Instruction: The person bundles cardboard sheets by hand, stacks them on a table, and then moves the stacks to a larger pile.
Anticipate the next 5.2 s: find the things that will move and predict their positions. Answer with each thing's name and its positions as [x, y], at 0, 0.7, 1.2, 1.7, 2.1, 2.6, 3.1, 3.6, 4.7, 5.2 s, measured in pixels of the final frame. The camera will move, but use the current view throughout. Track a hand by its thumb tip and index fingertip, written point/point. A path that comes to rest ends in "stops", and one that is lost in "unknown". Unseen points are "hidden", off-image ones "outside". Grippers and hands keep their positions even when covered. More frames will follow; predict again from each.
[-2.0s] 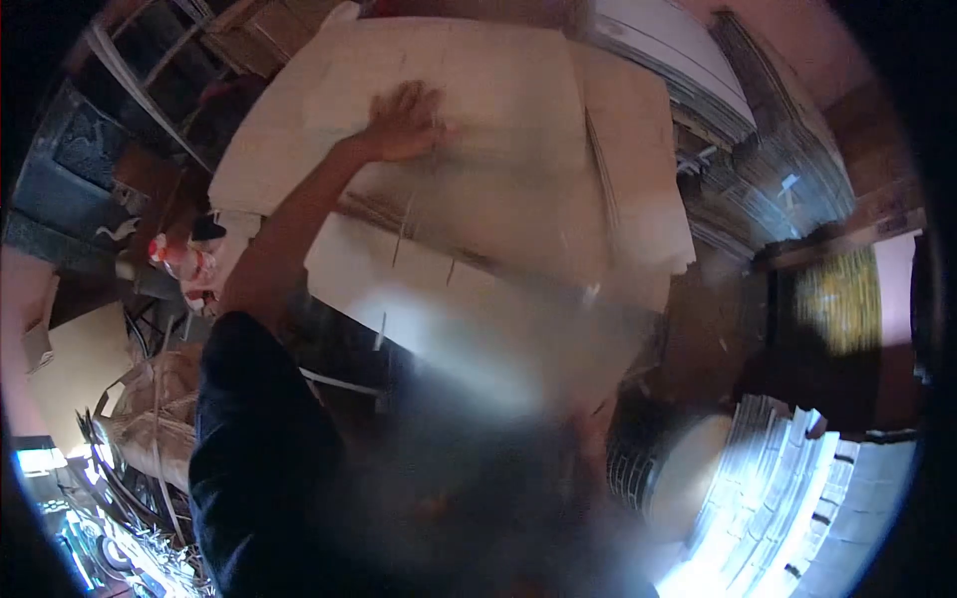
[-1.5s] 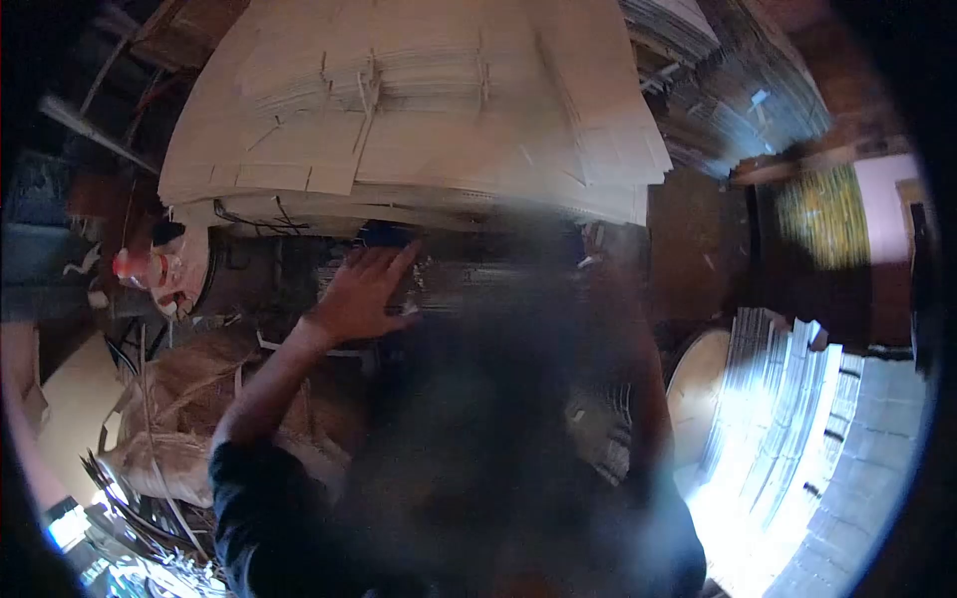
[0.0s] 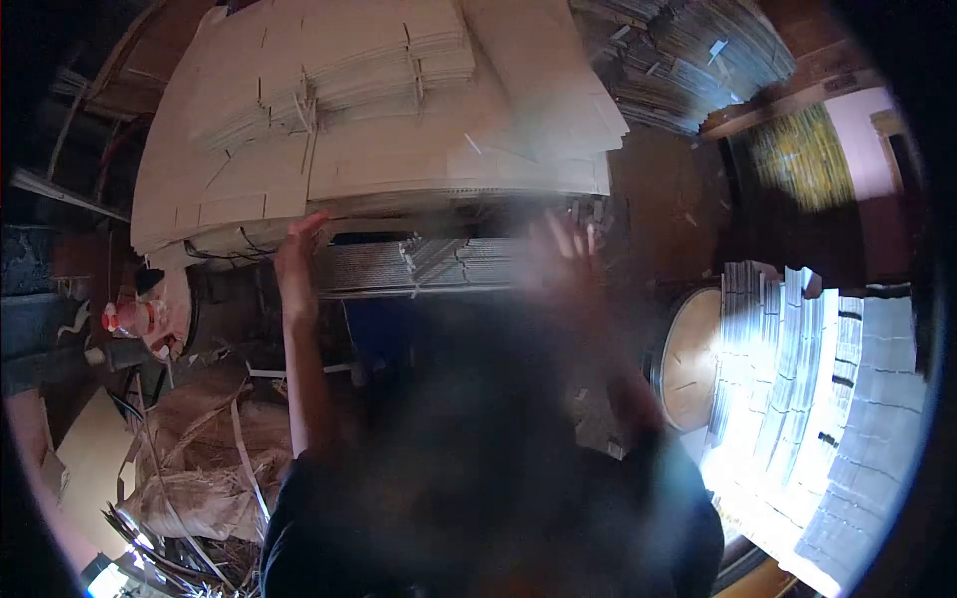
bundle of die-cut cardboard sheets, white on one side: [441, 265] [451, 268] [464, 271] [467, 264] [462, 266] [456, 260] [471, 255] [459, 256] [456, 266] [442, 259]
left hand: [288, 227]/[323, 216] [322, 236]/[328, 239] [345, 240]/[342, 257] [355, 231]/[344, 235] [532, 286]/[519, 235] [530, 273]/[516, 240] [535, 265]/[518, 225] [535, 274]/[516, 228] [538, 282]/[518, 242] [529, 267]/[515, 237]
right hand: [523, 272]/[542, 221] [577, 241]/[577, 235] [617, 222]/[591, 205] [561, 267]/[552, 245] [565, 245]/[563, 243] [563, 243]/[564, 240] [637, 254]/[637, 247] [284, 502]/[264, 470] [363, 311]/[346, 296] [405, 303]/[388, 235]

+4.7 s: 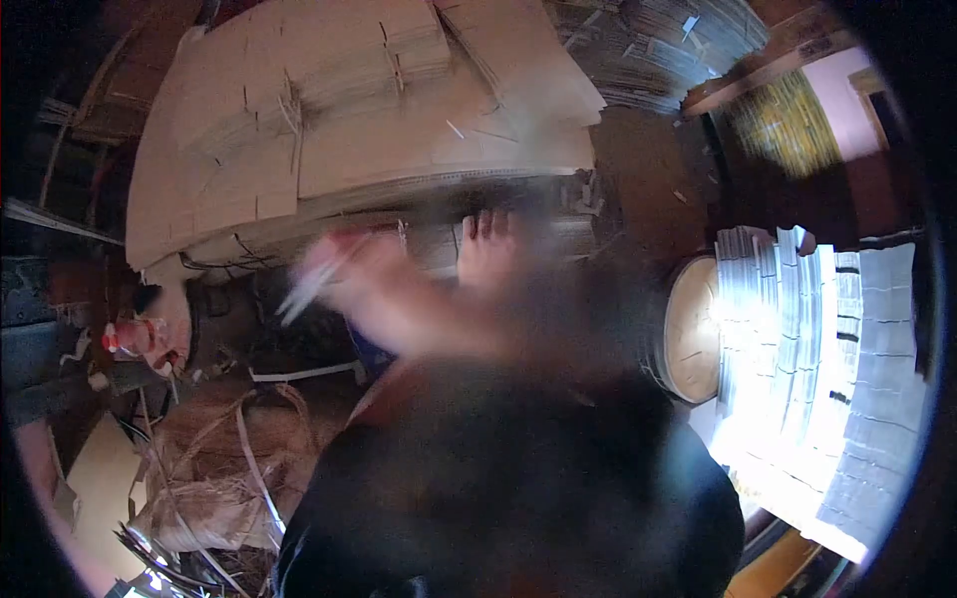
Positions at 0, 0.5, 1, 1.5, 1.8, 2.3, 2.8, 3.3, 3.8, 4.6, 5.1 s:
bundle of die-cut cardboard sheets, white on one side: [449, 251] [435, 247] [426, 247] [444, 272] [429, 266] [428, 266] [412, 254] [424, 252] [418, 249] [425, 243] [427, 253]
left hand: [532, 260]/[508, 222] [522, 247]/[505, 219] [532, 250]/[515, 214] [519, 234]/[515, 223] [532, 326]/[530, 316] [408, 313]/[384, 260] [388, 288]/[352, 237] [392, 289]/[355, 236] [394, 282]/[358, 238] [398, 265]/[364, 226] [401, 278]/[367, 231]
right hand: [358, 286]/[341, 275] [401, 289]/[379, 222] [399, 273]/[407, 241] [408, 282]/[424, 270] [407, 295]/[391, 216] [426, 301]/[418, 245] [409, 262]/[419, 208] [615, 201]/[572, 185] [386, 272]/[421, 251] [316, 306]/[323, 304] [340, 266]/[348, 232]

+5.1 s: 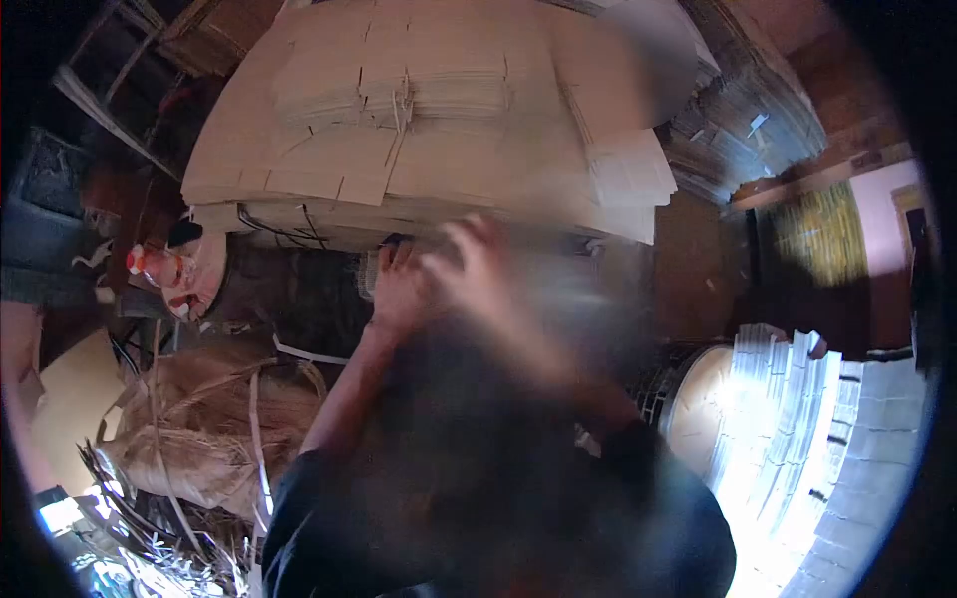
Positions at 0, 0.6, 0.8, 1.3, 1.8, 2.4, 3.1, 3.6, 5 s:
bundle of die-cut cardboard sheets, white on one side: [493, 281] [488, 277] [487, 275] [486, 279] [491, 282] [511, 301] [520, 293] [499, 302] [514, 291]
left hand: [463, 297]/[443, 245] [464, 299]/[446, 249] [464, 298]/[445, 249] [463, 295]/[445, 247] [460, 294]/[441, 252] [453, 312]/[468, 296] [397, 243]/[373, 216] [397, 250]/[399, 253] [398, 242]/[389, 255]
right hand: [421, 269]/[436, 240] [456, 255]/[461, 248] [456, 258]/[461, 252] [462, 275]/[469, 270] [459, 251]/[464, 258] [496, 261]/[507, 244] [529, 330]/[543, 262] [497, 312]/[520, 264] [598, 288]/[599, 282]

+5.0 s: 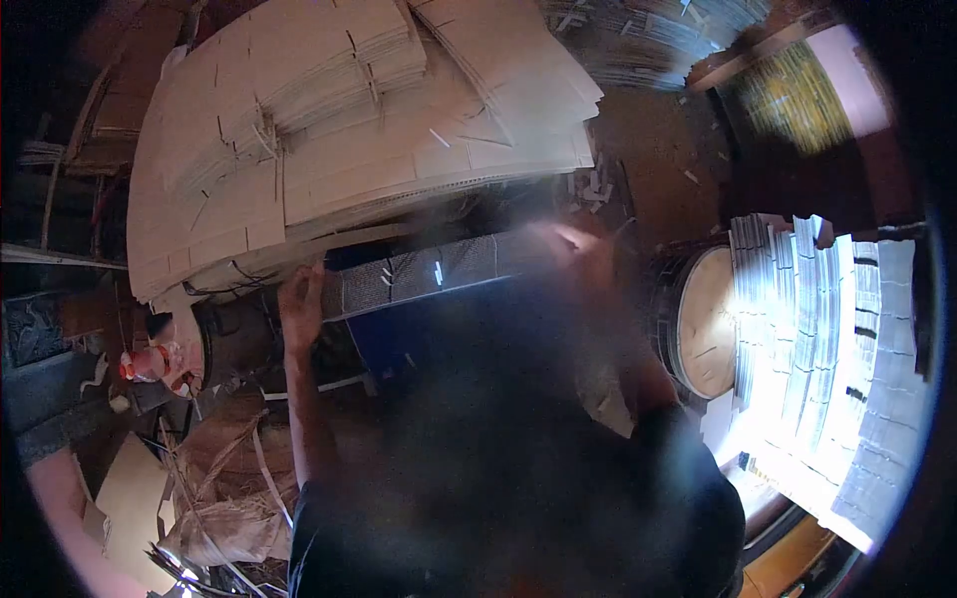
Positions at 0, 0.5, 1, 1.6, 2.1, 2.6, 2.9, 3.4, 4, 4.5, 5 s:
bundle of die-cut cardboard sheets, white on one side: [449, 272] [447, 269] [452, 264] [445, 264] [439, 266] [449, 262] [458, 268] [879, 310] [848, 344] stops
left hand: [318, 266]/[318, 280] [318, 262]/[319, 275] [316, 260]/[320, 274] [315, 262]/[316, 274] [317, 261]/[321, 274] [317, 261]/[318, 280] [304, 263]/[316, 271] [265, 265]/[285, 258] [322, 267]/[324, 267] [345, 278]/[340, 276] [352, 290]/[343, 283]
right hand: [542, 236]/[541, 229] [540, 233]/[541, 230] [342, 384]/[323, 352] [425, 255]/[433, 255] [357, 296]/[381, 264] [322, 492]/[261, 439] [416, 310]/[414, 241] [890, 357]/[880, 343] [832, 357]/[815, 351] [843, 326]/[834, 320] [447, 25]/[467, 43]

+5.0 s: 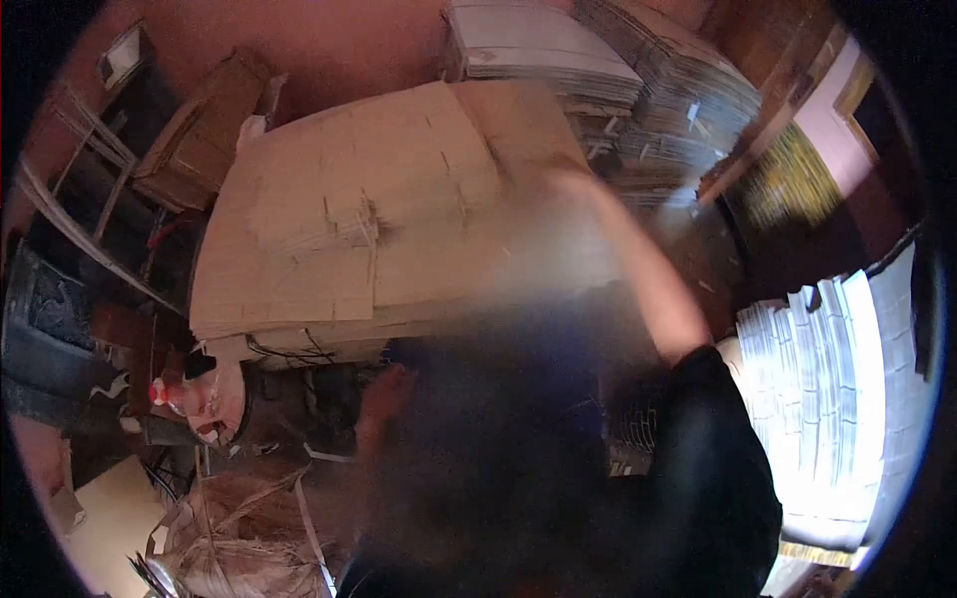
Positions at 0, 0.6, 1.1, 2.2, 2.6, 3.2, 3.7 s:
stack of brown slotted cardboard blanks: [538, 172] [539, 173] [539, 180] [344, 95] [302, 148] [378, 147] [369, 144]
left hand: [411, 376]/[402, 370] [418, 377]/[408, 379] [417, 376]/[405, 374] [419, 366]/[420, 368] [411, 364]/[415, 364] [374, 314]/[391, 310] [379, 214]/[405, 218]
right hand: [522, 163]/[532, 177] [536, 162]/[566, 162] [541, 159]/[557, 143] [424, 101]/[415, 72] [374, 121]/[358, 96] [438, 100]/[455, 108] [448, 110]/[449, 117]

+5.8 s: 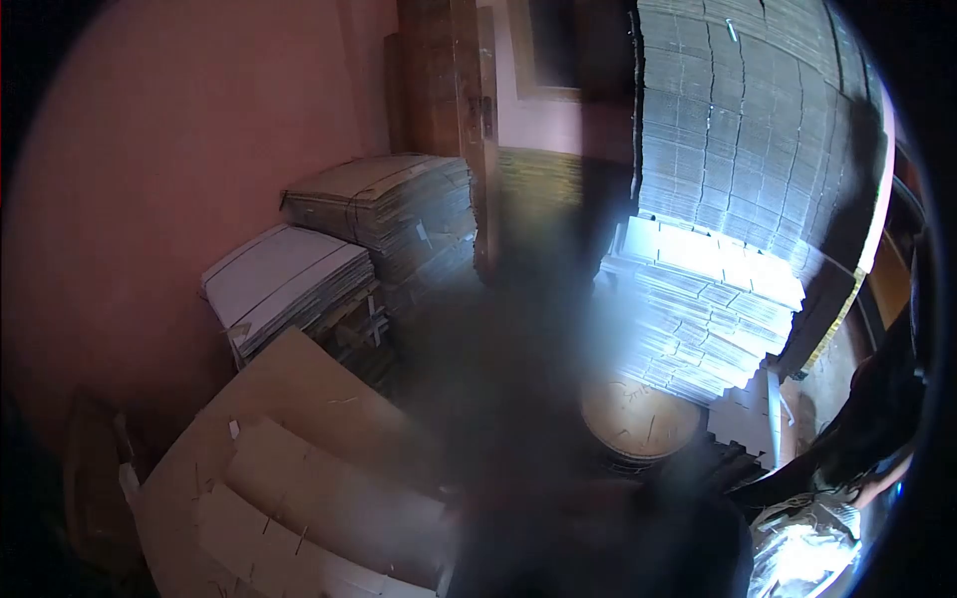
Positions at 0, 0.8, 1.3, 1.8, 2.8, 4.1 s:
stack of brown slotted cardboard blanks: [307, 561] [297, 567] [302, 565] [264, 559] [337, 580] outside
stack of brown slotted cardboard blanks: [351, 486] [322, 488] [346, 480] [297, 485] [391, 492] [350, 466]
left hand: [339, 583]/[344, 575] outside/[315, 593] outside/[324, 591] outside outside outside
right hand: [439, 523]/[433, 501] [415, 547]/[411, 520] [437, 521]/[424, 512] [407, 556]/[388, 513] [501, 550]/[496, 535] [391, 453]/[369, 402]

